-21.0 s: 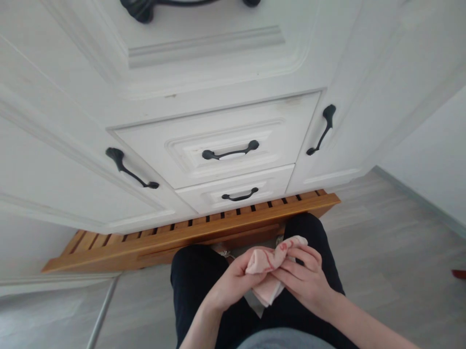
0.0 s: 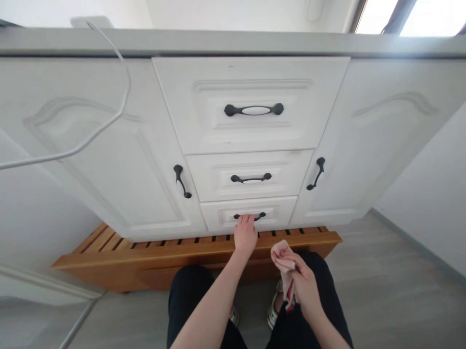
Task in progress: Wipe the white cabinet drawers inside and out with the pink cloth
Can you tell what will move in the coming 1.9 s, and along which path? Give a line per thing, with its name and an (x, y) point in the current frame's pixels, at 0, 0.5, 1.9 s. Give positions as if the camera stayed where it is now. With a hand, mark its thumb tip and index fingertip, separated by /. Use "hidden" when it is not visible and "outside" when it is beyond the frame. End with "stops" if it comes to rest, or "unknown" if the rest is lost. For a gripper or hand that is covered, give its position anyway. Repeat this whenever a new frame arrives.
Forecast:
pink cloth: (285, 269) (296, 270) (213, 219)
white drawer with black handle: (249, 213) (254, 241) (253, 264)
left hand: (251, 226)/(255, 218) (258, 269)/(263, 252) (258, 318)/(264, 292)
right hand: (289, 269)/(282, 259) (292, 271)/(291, 260) (217, 224)/(206, 216)

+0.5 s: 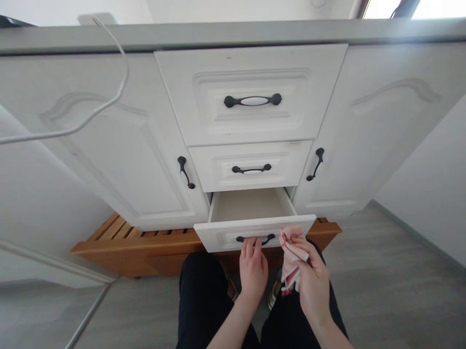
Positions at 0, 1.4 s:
pink cloth: (293, 254) (217, 210)
white drawer with black handle: (255, 229) (253, 249)
left hand: (258, 255)/(263, 240) (257, 296)/(263, 276)
right hand: (289, 255)/(288, 246) (220, 215)/(209, 208)

